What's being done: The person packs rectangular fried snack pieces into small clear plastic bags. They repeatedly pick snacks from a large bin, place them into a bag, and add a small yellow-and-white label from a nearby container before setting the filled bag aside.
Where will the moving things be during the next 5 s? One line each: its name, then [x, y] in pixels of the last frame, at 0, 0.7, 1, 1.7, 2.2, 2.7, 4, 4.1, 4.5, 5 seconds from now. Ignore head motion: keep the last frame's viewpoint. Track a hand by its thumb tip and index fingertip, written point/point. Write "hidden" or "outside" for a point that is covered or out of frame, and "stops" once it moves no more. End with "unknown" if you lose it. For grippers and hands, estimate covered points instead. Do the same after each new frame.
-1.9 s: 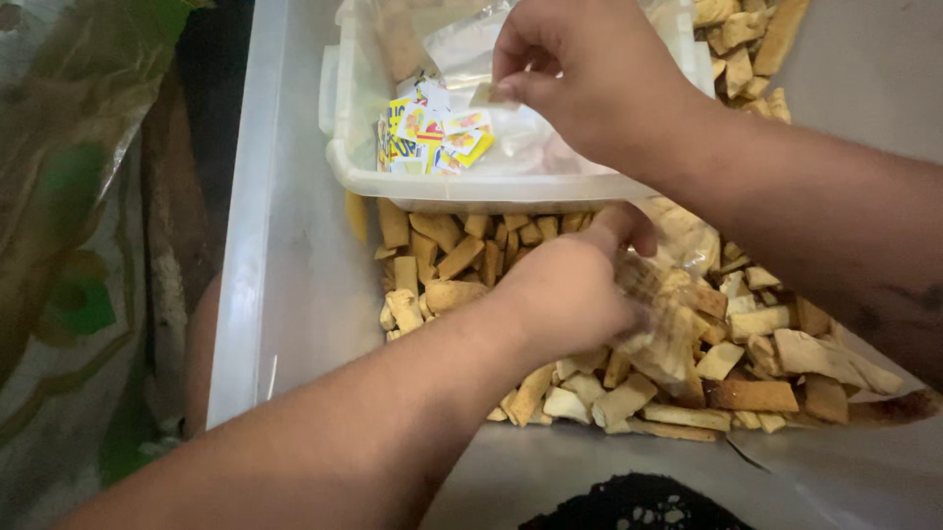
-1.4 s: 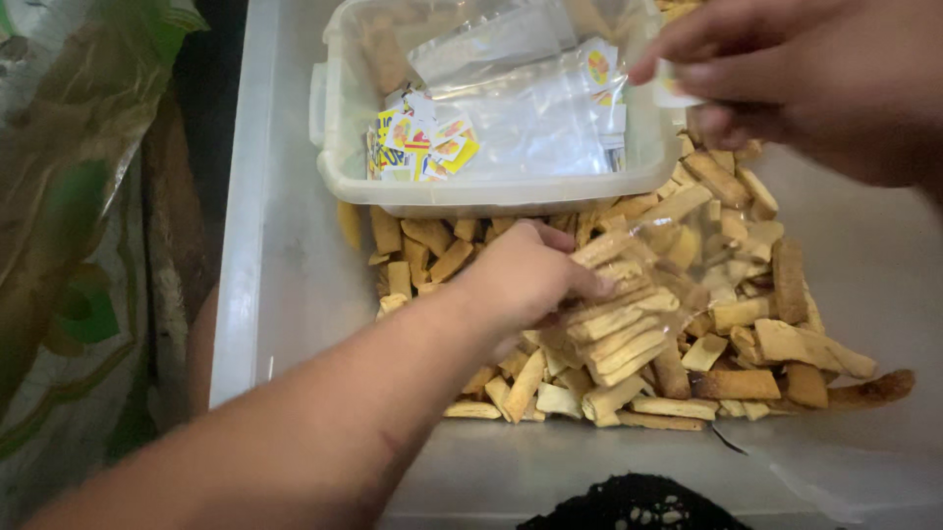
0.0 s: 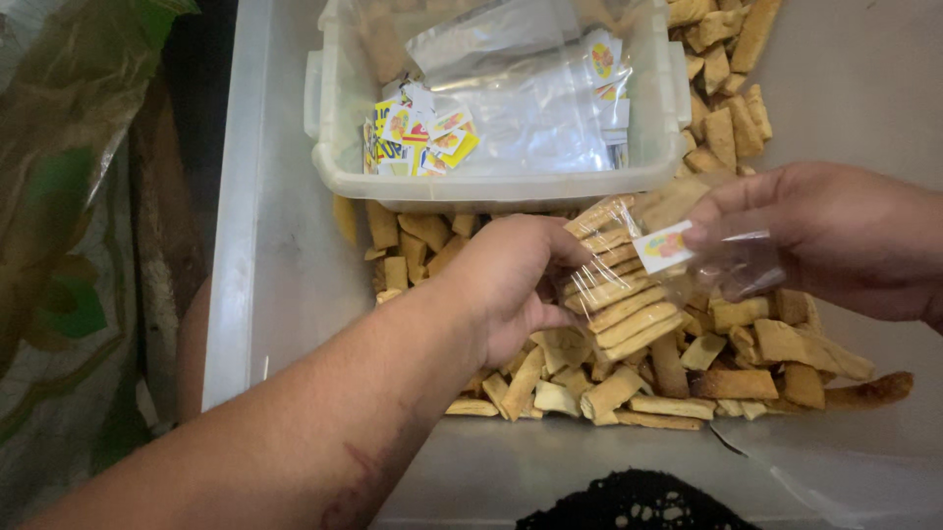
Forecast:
clear plastic bag filled with snack sticks: [648, 272] [644, 278] [645, 310] [652, 308] [666, 340] [652, 332] [624, 315] [624, 316] [625, 319] [614, 324]
small yellow-and-white label: [665, 246] [674, 247] [677, 250] [748, 128] [501, 165] stops
left hand: [585, 251]/[608, 235] [602, 238]/[596, 238] [636, 264]/[621, 275] [618, 293]/[617, 275] [635, 263]/[646, 285] [600, 253]/[629, 284] [610, 271]/[616, 273] [612, 270]/[615, 269] [611, 274]/[608, 269] [610, 283]/[599, 272]
right hand: [689, 228]/[686, 257] [707, 239]/[691, 243] [682, 251]/[674, 261] [730, 115]/[722, 127] [713, 47]/[703, 59] [758, 144]/[753, 165] [660, 177]/[655, 131] [662, 175]/[667, 149] [724, 159]/[715, 141] [711, 275]/[680, 205]

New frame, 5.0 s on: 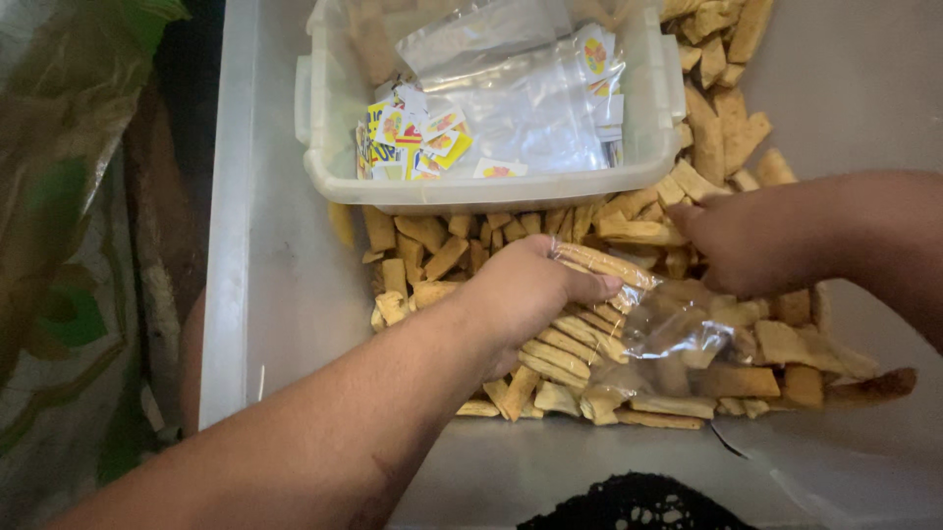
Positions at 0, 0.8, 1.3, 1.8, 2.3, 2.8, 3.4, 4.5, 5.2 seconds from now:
clear plastic bag filled with snack sticks: [619, 327] [622, 347] [622, 346] [624, 344] [632, 355] stops
left hand: [615, 286]/[603, 274] [628, 312]/[618, 299] [640, 322]/[619, 295] [640, 321]/[615, 293] [648, 321]/[616, 292] [643, 328]/[601, 282] [643, 331]/[613, 288] [641, 335]/[605, 298] [633, 333]/[602, 302]
right hand: [714, 275]/[682, 205] [678, 324]/[653, 225] [675, 303]/[647, 261] [651, 312]/[643, 272] [638, 301]/[633, 260] [633, 300]/[633, 259] [627, 278]/[621, 263] [635, 278]/[609, 261] [657, 258]/[667, 254]

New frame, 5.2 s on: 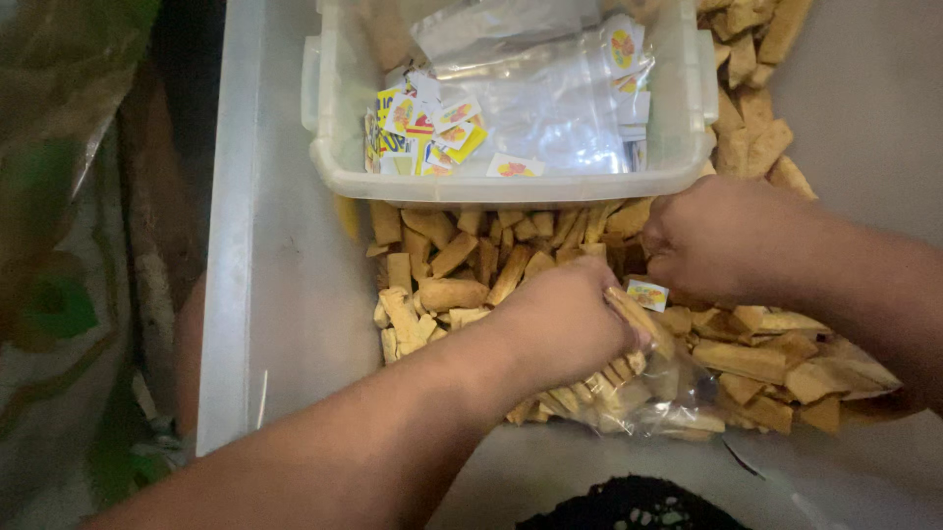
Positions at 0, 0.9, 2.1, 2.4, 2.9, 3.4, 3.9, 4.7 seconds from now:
clear plastic bag filled with snack sticks: [634, 368] [604, 314] [615, 316] [623, 304] [623, 297] [620, 301] [633, 335] [645, 346]
left hand: [635, 342]/[604, 308] [560, 263]/[582, 282] [594, 243]/[606, 276] [582, 236]/[605, 265] [601, 250]/[619, 277] [583, 255]/[604, 271] [613, 283]/[622, 296] [643, 307]/[629, 292]
right hand: [662, 266]/[671, 261] [683, 248]/[719, 265] [638, 269]/[647, 276] [647, 265]/[650, 271] [665, 267]/[668, 261] [693, 280]/[646, 261] [690, 280]/[715, 292] [503, 173]/[429, 146]

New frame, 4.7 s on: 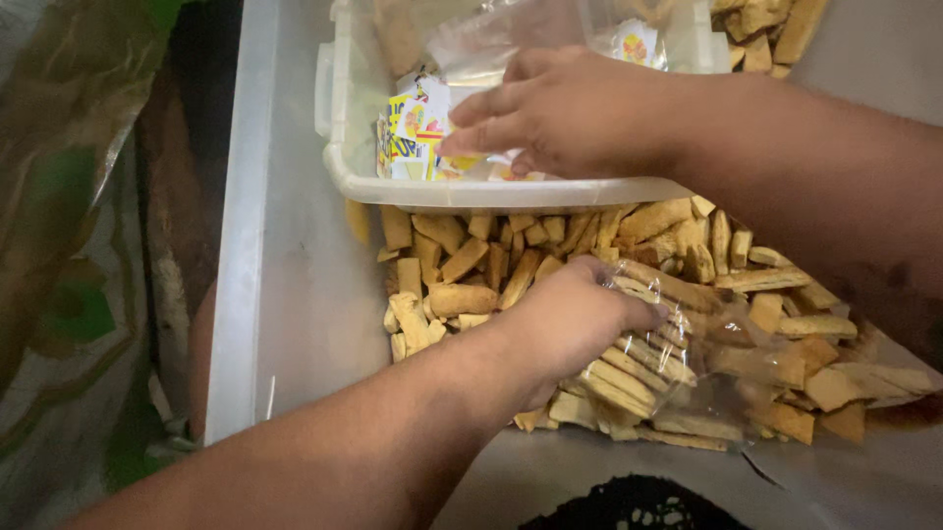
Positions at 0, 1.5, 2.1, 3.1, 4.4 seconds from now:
clear plastic bag filled with snack sticks: [660, 353] [650, 311] [624, 283] [640, 288] [636, 292]
small yellow-and-white label: hidden [549, 107] [712, 120] [682, 280] [671, 279]
left hand: [658, 314]/[644, 298] [621, 269]/[630, 264] [561, 224]/[594, 234] [623, 260]/[638, 260] [635, 270]/[608, 252]
right hand: [517, 178]/[443, 152] [548, 106]/[543, 81] [732, 80]/[727, 74] [728, 268]/[708, 286] [712, 270]/[690, 291]

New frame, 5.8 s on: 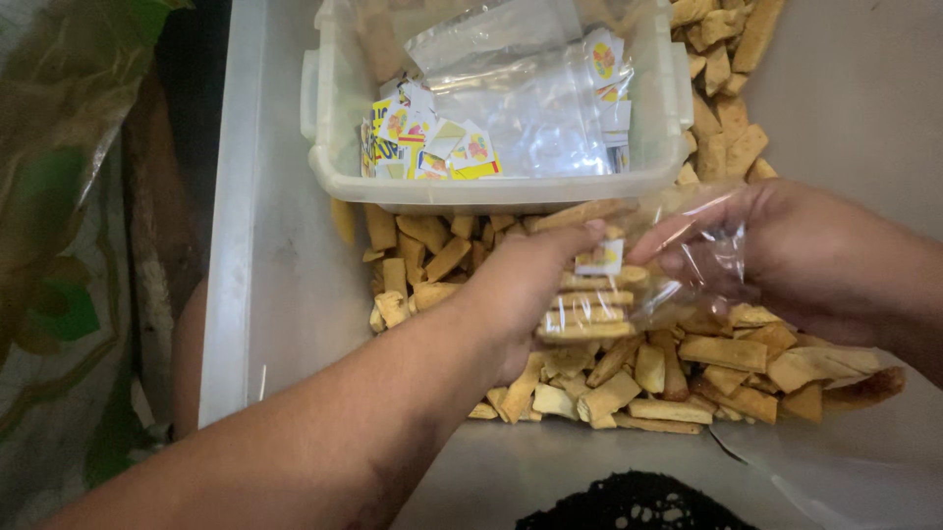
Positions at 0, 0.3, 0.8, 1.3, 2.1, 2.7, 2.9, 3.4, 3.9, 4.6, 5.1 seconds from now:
clear plastic bag filled with snack sticks: [634, 268] [895, 138] hidden hidden hidden hidden hidden hidden hidden hidden hidden
empty clear plastic bag: [523, 115] [523, 115] [523, 115] [516, 121] [741, 229] [651, 278] [620, 322] [628, 320] [649, 314] [786, 333] [749, 374]
left hand: [595, 227]/[617, 247] [621, 245]/[611, 285] [647, 340]/[613, 340] [633, 343]/[609, 328] [570, 273]/[578, 254] [600, 285]/[591, 269] [612, 308]/[603, 257] [615, 254]/[608, 253] [621, 241]/[630, 249] [668, 302]/[692, 310] [644, 309]/[650, 316]
right hand: [684, 252]/[658, 258] [745, 221]/[718, 223] [721, 113]/[695, 102] [586, 175]/[546, 119] [738, 170]/[756, 203] [665, 197]/[668, 234] [656, 281]/[652, 272] [621, 266]/[614, 266] [654, 261]/[687, 289] [717, 196]/[787, 248] [761, 330]/[800, 343]

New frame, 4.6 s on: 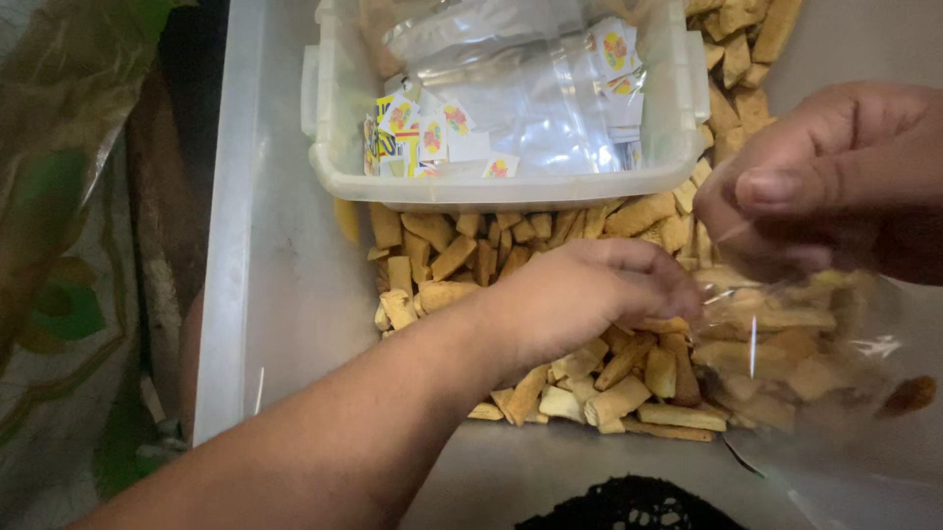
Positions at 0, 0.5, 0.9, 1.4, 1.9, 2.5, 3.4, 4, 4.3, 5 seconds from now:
empty clear plastic bag: [796, 339] [755, 381] [686, 354] [638, 314] [640, 273] [648, 298] [640, 313] [637, 319] [629, 298] [592, 301]
left hand: [673, 305]/[699, 313] [650, 312]/[656, 319] [629, 304]/[613, 257] [611, 200]/[646, 352] [618, 194]/[662, 234] [627, 207]/[629, 236] [642, 229]/[621, 243] [633, 242]/[630, 248] [584, 230]/[612, 239] [572, 217]/[589, 222]
right hand: [725, 197]/[798, 250] [768, 336]/[810, 349] [706, 337]/[607, 293] [642, 364]/[566, 213] [651, 380]/[613, 316] [567, 381]/[565, 278] [574, 395]/[565, 344] [572, 393]/[541, 323] [615, 438]/[571, 318] [630, 441]/[581, 443]

